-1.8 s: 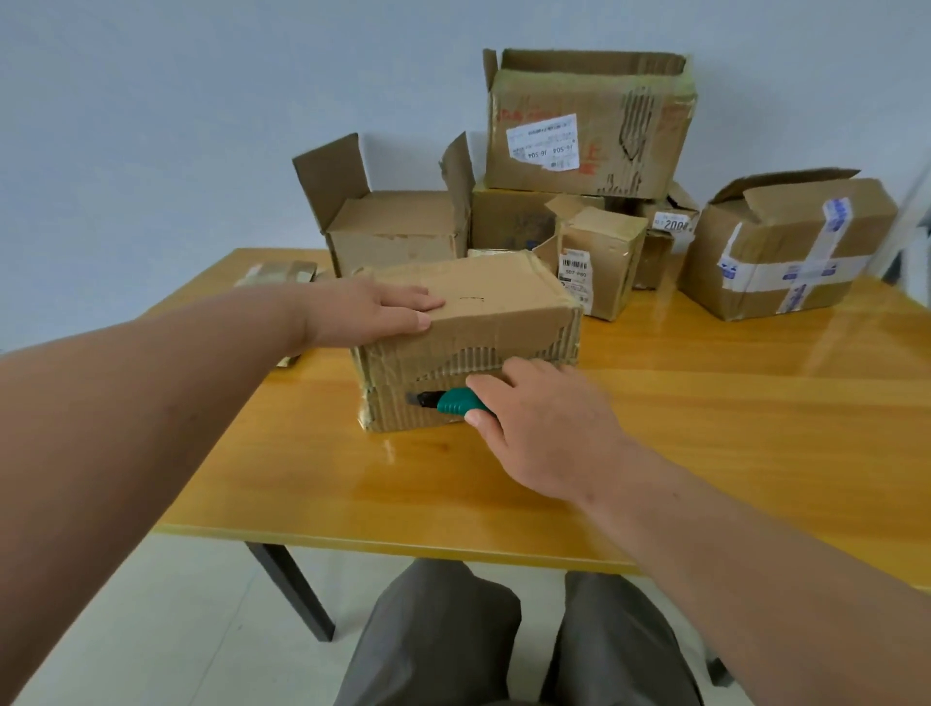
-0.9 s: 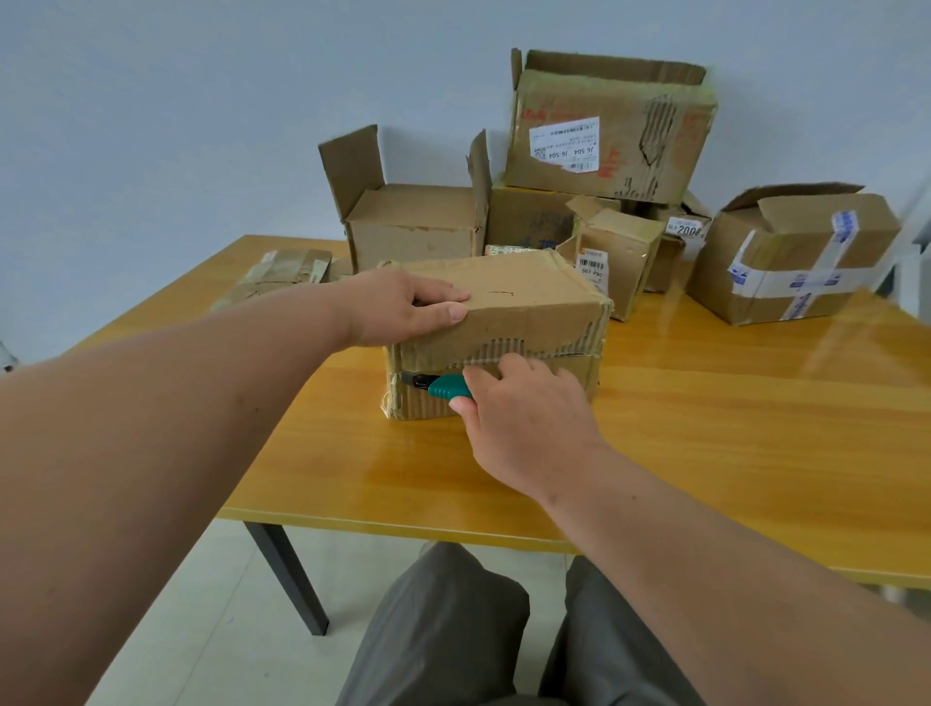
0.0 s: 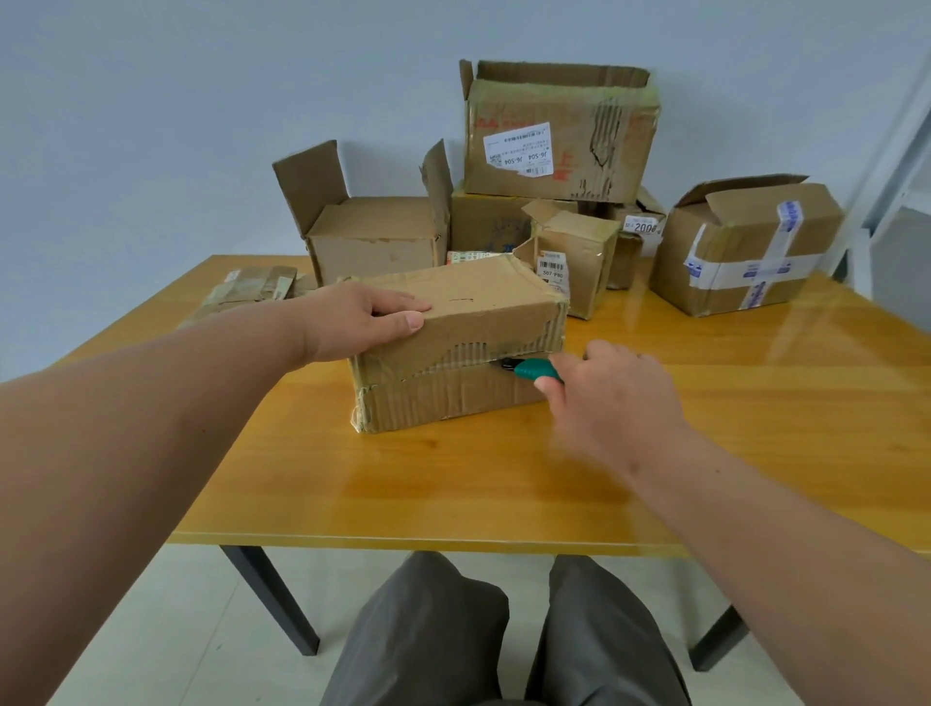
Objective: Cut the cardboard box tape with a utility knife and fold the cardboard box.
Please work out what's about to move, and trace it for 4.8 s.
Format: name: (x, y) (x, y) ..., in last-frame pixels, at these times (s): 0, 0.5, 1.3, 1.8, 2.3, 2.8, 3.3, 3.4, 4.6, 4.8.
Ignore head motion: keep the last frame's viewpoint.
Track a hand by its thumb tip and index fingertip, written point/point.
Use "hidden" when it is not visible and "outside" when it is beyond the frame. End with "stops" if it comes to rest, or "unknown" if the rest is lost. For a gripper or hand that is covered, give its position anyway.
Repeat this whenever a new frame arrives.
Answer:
worn plain cardboard box: (457, 341) (469, 345) (493, 351) (460, 359) (437, 359) stops
green utility knife: (544, 370) (646, 365) (666, 382) (695, 424) (712, 477) (688, 501) (611, 514) (601, 502) (623, 534) (613, 531)
left hand: (431, 310)/(438, 302) (442, 312)/(448, 304) (491, 313)/(484, 312) (465, 363)/(474, 324) (482, 365)/(489, 319) stops
right hand: (539, 370)/(553, 361) (609, 364)/(615, 347) (613, 368)/(603, 398) (609, 384)/(595, 411) (590, 408)/(569, 385) (562, 419)/(538, 390) (536, 445)/(520, 429) (535, 442)/(518, 442) (558, 449)/(538, 467) (560, 452)/(540, 467)

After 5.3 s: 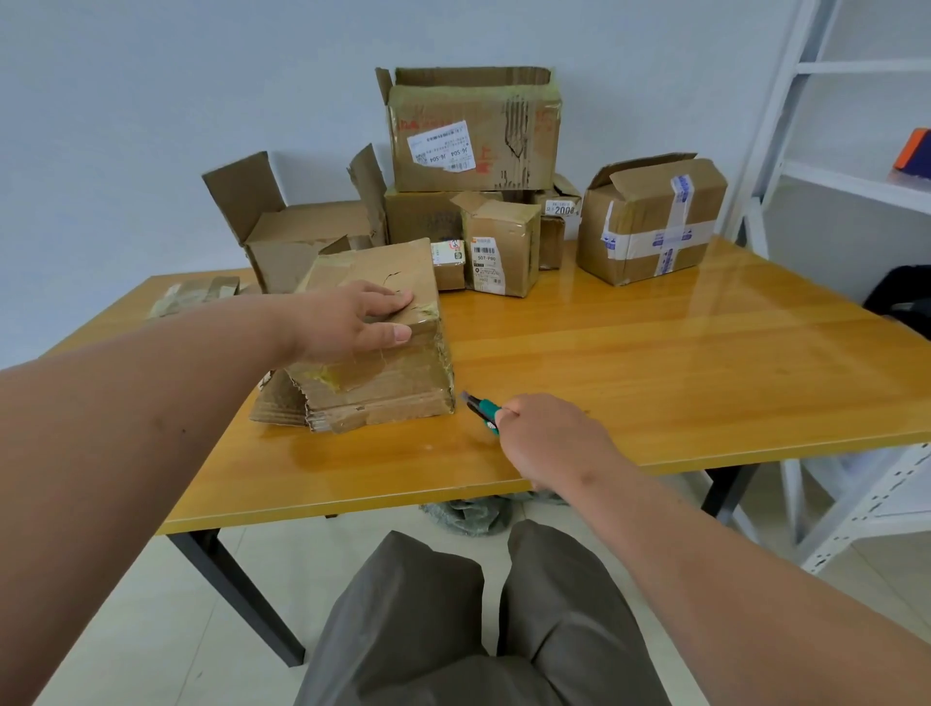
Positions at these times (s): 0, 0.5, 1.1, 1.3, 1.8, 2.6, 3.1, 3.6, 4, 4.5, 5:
worn plain cardboard box: (370, 338) (371, 336) (372, 338) (370, 338) (368, 335) (414, 341) (400, 324) stops
green utility knife: (490, 415) (483, 383) (479, 392) (477, 414) (551, 362) (563, 382) stops
left hand: (413, 329)/(417, 294) (413, 329)/(418, 294) (415, 328)/(419, 292) (413, 327)/(418, 293) (391, 327)/(423, 298) (336, 335)/(387, 327) (329, 307)/(352, 296) (357, 360)/(358, 282) (359, 354)/(356, 289) (374, 360)/(351, 296) (377, 369)/(358, 293)
right hand: (510, 419)/(501, 443) (497, 385)/(491, 419) (493, 395)/(492, 429) (496, 410)/(501, 441) (552, 358)/(551, 356) (515, 364)/(512, 343) (498, 330)/(502, 307) (492, 325)/(505, 328) (474, 380)/(456, 346) (475, 374)/(450, 356) (475, 366)/(471, 373)

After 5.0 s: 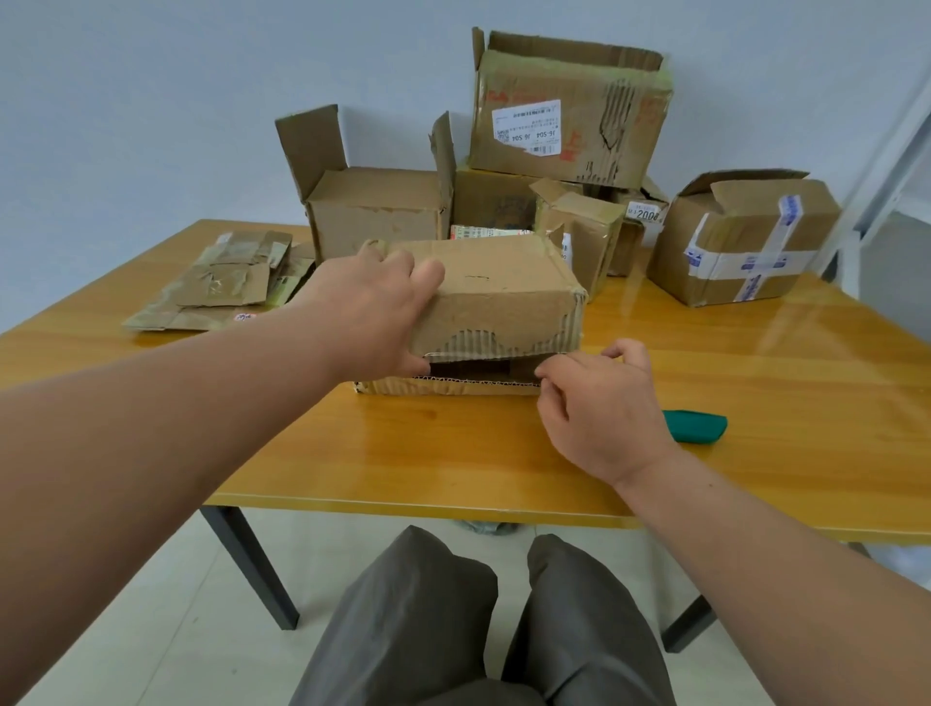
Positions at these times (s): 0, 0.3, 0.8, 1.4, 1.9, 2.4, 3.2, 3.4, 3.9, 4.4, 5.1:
worn plain cardboard box: (471, 313) (469, 313) (460, 312) (467, 303) (466, 304) (464, 326) (411, 352) (416, 352) (436, 355) (456, 371) (464, 382)
green utility knife: (684, 426) (684, 426) (684, 426) (684, 426) (684, 426) (684, 426) (684, 426) (684, 426) (690, 420) (718, 424) (718, 424)
left hand: (438, 364)/(431, 276) (436, 355)/(423, 296) (446, 324)/(428, 294) (381, 227)/(339, 204) (443, 306)/(383, 233) (377, 312)/(364, 246) (341, 420)/(352, 360) (362, 435)/(383, 368) (368, 428)/(385, 376) (413, 392)/(411, 368) (446, 367)/(426, 332)
right hand: (547, 377)/(538, 384) (566, 350)/(583, 311) (557, 315)/(544, 271) (545, 296)/(602, 256) (501, 314)/(581, 261) (575, 336)/(558, 284) (488, 409)/(477, 409) (558, 360)/(534, 345) (658, 419)/(635, 391) (503, 404)/(509, 361) (487, 379)/(499, 351)

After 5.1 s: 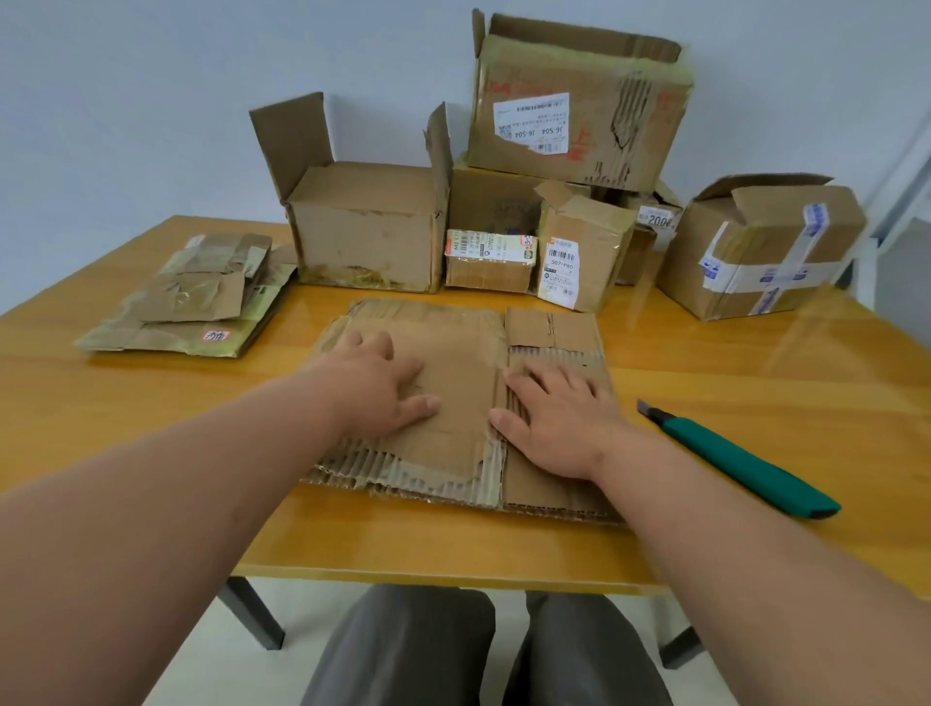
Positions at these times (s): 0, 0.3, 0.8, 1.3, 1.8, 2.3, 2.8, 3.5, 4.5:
worn plain cardboard box: (463, 410) (469, 412) (470, 412) (472, 408) (470, 412) (462, 415) (473, 418) (392, 388) (154, 281)
left hand: (443, 396)/(420, 352) (458, 387)/(425, 346) (457, 383)/(413, 317) (446, 381)/(403, 331) (441, 417)/(391, 352) (439, 428)/(383, 364) (425, 431)/(366, 375) (309, 409)/(252, 297) (77, 307)/(34, 287)
right hand: (488, 410)/(501, 374) (471, 363)/(483, 318) (475, 365)/(484, 323) (504, 404)/(500, 361) (517, 431)/(510, 382) (524, 418)/(511, 387) (579, 413)/(587, 383) (525, 383)/(532, 362) (185, 332)/(208, 336)

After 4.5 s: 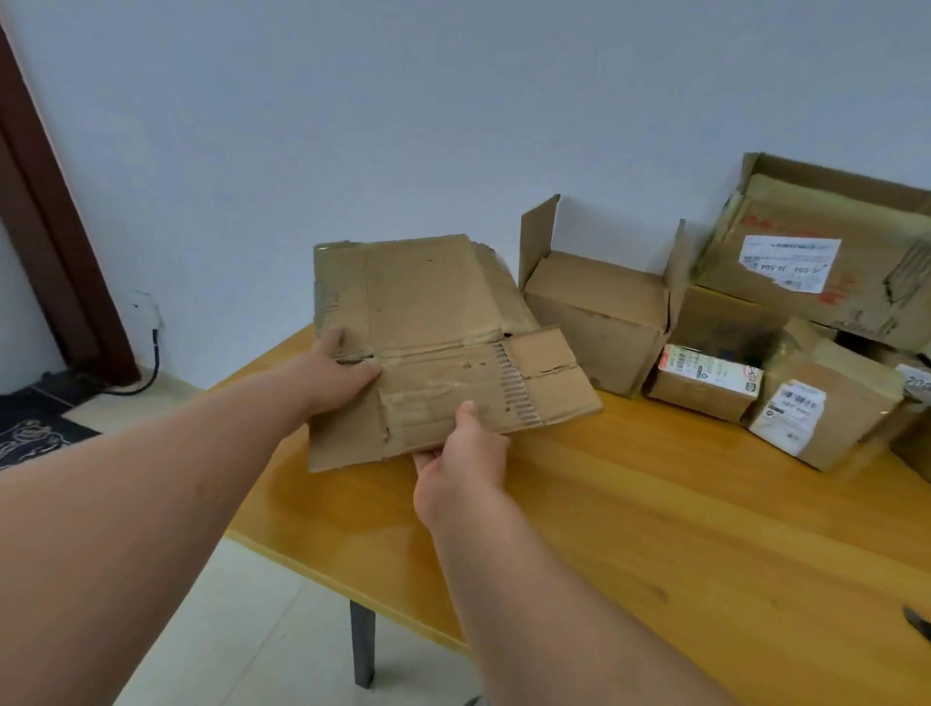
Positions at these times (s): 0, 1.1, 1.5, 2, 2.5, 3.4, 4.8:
worn plain cardboard box: (436, 354) (418, 334) (420, 334) (416, 336) (406, 328) stops
cardboard box with raised side flaps and yellowish tape: (599, 313) (599, 313) (599, 313) (599, 313) (599, 313) (617, 322) (685, 452)
small low box with colorful label: (704, 383) (704, 383) (704, 383) (704, 383) (704, 383) (704, 383) (857, 529)
small upright box with white barcode label: (822, 397) (822, 397) (822, 397) (822, 397) (822, 397) (822, 397) outside
left hand: (384, 366)/(347, 337) (382, 343)/(381, 333) (424, 346)/(402, 292) (442, 364)/(418, 337) (480, 338)/(509, 296) (568, 324)/(590, 284) (720, 488)/(701, 402)
right hand: (458, 407)/(468, 411) (463, 377)/(466, 360) (455, 378)/(463, 354) (451, 383)/(467, 358) (584, 354)/(597, 298) (695, 335)/(702, 297) (803, 538)/(812, 492)

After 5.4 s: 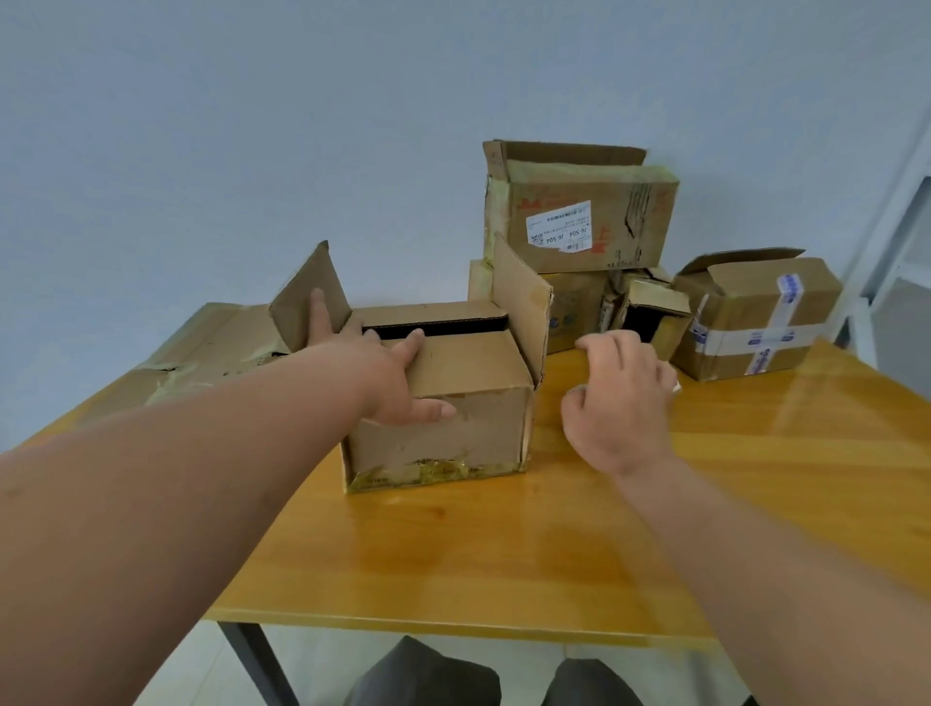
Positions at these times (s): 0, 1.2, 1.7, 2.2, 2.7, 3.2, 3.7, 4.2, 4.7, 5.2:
green utility knife: hidden (737, 523) hidden hidden hidden (675, 480) (595, 377) (515, 382) (507, 381) (500, 450)
cardboard box with raised side flaps and yellowish tape: (436, 390) (433, 392) (444, 297) (445, 379) (458, 387) (463, 391) (463, 389) (459, 382) stops
small low box with colorful label: (666, 386) (670, 442) stops
left hand: (457, 400)/(422, 322) (398, 429)/(357, 391) (332, 263)/(330, 254) (357, 291)/(315, 230) (411, 307)/(410, 270) (412, 315)/(404, 281) (426, 306)/(426, 275) (437, 301)/(434, 271) stops
right hand: (584, 391)/(579, 346) (509, 426)/(526, 397) (528, 339)/(546, 318) (551, 325)/(569, 295) (594, 356)/(591, 329) (689, 497)/(683, 487) (582, 377)/(576, 335) (520, 375)/(503, 353) (513, 369)/(495, 388) (499, 451)/(492, 452)

